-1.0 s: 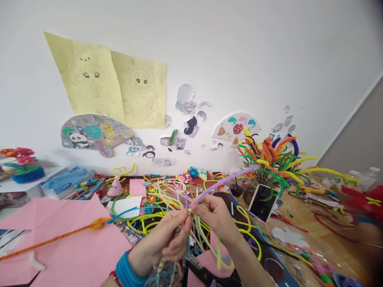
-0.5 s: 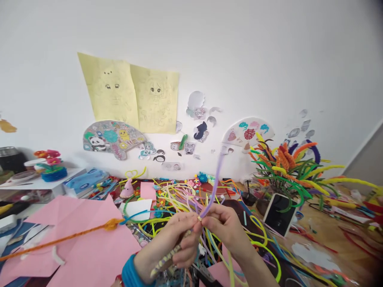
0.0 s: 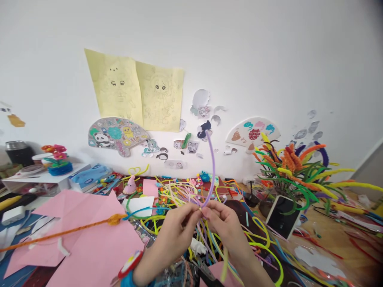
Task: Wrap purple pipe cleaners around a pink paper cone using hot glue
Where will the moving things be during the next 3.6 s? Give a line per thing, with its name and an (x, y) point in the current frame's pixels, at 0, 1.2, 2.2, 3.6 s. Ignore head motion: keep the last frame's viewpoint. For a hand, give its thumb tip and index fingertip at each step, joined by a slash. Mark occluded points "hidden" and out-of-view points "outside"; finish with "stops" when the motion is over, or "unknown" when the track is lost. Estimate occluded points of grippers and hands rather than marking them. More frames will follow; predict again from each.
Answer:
purple and pastel twisted pipe cleaner bundle: (202, 209) (204, 210) (205, 221) (205, 225)
left hand: (204, 212)/(199, 223) (201, 216)/(197, 226) (206, 220)/(200, 237) (207, 225)/(203, 238)
right hand: (201, 207)/(200, 213) (202, 209)/(203, 215) (202, 221)/(201, 222) (207, 224)/(201, 225)

